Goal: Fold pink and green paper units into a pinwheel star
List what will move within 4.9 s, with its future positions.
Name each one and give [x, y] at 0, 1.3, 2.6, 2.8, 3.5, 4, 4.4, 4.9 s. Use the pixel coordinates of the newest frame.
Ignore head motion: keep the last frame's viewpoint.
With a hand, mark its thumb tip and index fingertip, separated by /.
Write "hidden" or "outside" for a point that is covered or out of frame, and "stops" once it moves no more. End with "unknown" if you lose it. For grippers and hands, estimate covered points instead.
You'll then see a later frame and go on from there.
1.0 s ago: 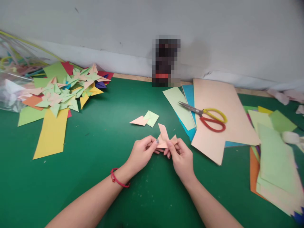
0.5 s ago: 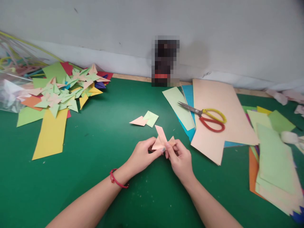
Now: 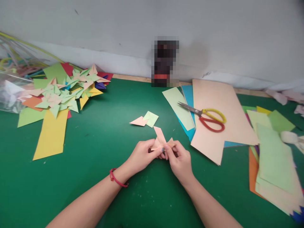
left hand: [163, 148]/[162, 153] [162, 149]/[162, 154] [164, 150]/[167, 160] [164, 148]/[168, 159] [164, 149]/[159, 158] [162, 148]/[160, 154] stops

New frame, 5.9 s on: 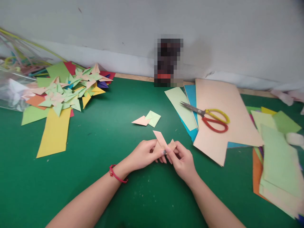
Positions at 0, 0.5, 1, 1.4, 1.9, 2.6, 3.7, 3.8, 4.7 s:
pink folded paper unit: [163, 145] [163, 145] [164, 145] [164, 145] [164, 145] [169, 143] [169, 142] [169, 142] [163, 144]
left hand: [166, 150]/[165, 156] [165, 149]/[164, 158] [165, 148]/[165, 157] [165, 150]/[165, 156] [166, 151]/[166, 157] [164, 147]/[163, 152] [166, 149]/[161, 162] [165, 148]/[161, 162] [164, 152]/[163, 160]
right hand: [167, 149]/[170, 156] [166, 149]/[170, 155] [167, 147]/[170, 152] [167, 147]/[171, 153] [167, 147]/[172, 155] [171, 145]/[173, 152] [171, 144]/[173, 151] [171, 145]/[172, 151] [166, 148]/[169, 155]

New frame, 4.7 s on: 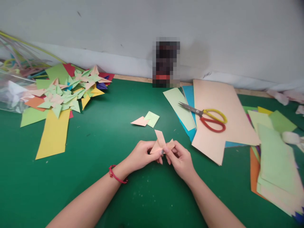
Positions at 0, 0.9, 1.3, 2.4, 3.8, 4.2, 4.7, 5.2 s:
left hand: [163, 152]/[162, 160] [162, 152]/[160, 154] [164, 151]/[163, 158] [160, 146]/[162, 144] [157, 140]/[157, 131] [158, 142]/[158, 144] stops
right hand: [165, 148]/[167, 155] [166, 149]/[168, 154] [167, 149]/[168, 155] [167, 147]/[166, 144] [165, 149]/[159, 148] [161, 152]/[155, 148] [162, 150]/[156, 147] [163, 149]/[161, 149]

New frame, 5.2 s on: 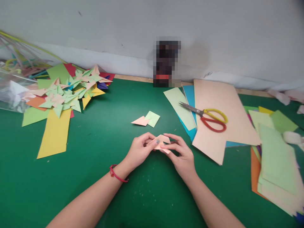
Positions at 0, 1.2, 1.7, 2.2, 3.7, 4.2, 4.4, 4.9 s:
pink folded paper unit: [162, 143] [163, 142] [164, 142] [166, 145] stops
left hand: [159, 141]/[157, 144] [163, 146]/[162, 145] [161, 145]/[163, 148] [163, 148]/[163, 152] [163, 146]/[164, 146] [165, 150]/[165, 146] [165, 149]/[165, 152] [163, 145]/[164, 153]
right hand: [164, 149]/[161, 148] [167, 145]/[169, 146] [167, 146]/[169, 147] [165, 148]/[168, 150] stops

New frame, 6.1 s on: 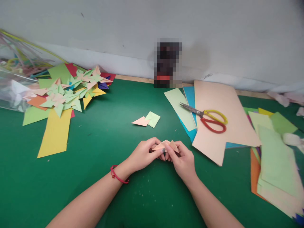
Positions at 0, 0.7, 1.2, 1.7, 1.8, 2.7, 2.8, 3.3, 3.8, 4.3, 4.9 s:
left hand: [165, 149]/[164, 151] [164, 146]/[165, 151] [164, 146]/[166, 141] [161, 143]/[165, 142] [161, 144]/[165, 142] [162, 145]/[163, 150] [162, 145]/[162, 150] [163, 146]/[162, 151] [164, 146]/[161, 151] [164, 147]/[160, 154] [165, 151]/[163, 154]

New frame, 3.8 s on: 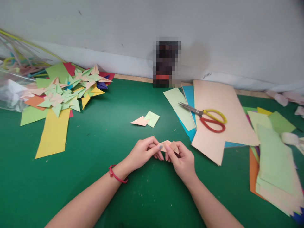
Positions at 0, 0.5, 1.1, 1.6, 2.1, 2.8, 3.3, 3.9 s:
left hand: [163, 146]/[160, 151] [163, 147]/[159, 154] [164, 151]/[162, 154] [164, 149]/[160, 152] [159, 143]/[164, 140] [165, 151]/[164, 156] [163, 151]/[161, 158] [162, 151]/[158, 158]

